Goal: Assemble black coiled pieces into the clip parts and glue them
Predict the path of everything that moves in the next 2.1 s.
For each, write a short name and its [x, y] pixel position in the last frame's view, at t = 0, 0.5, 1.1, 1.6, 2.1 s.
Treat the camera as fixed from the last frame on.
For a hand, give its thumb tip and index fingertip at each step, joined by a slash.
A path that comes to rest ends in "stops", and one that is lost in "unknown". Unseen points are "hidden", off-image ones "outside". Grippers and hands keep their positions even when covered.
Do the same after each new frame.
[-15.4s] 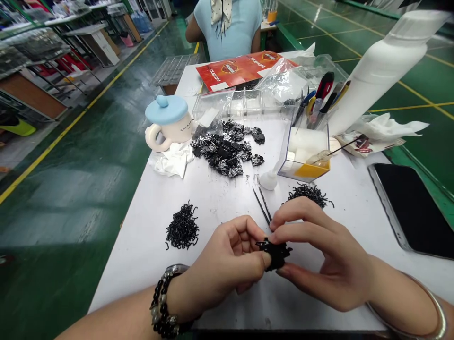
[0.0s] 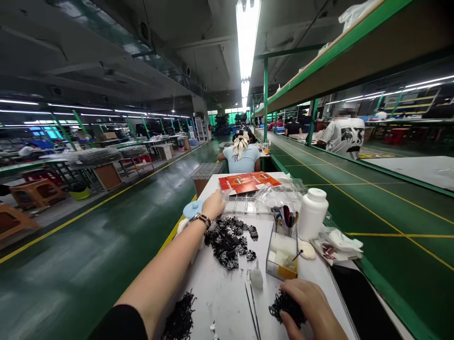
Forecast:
clear zip bag with black pieces: [227, 195] [241, 253] [328, 209] [331, 212] [342, 208]
left hand: [228, 197]/[225, 193] [242, 235]/[251, 209] [242, 228]/[241, 225] [259, 225]/[258, 222] [262, 224]/[263, 223]
right hand: [291, 307]/[284, 288] [256, 249]/[256, 226] [330, 213]/[333, 207] [332, 210]/[334, 207] [339, 208]/[343, 204]

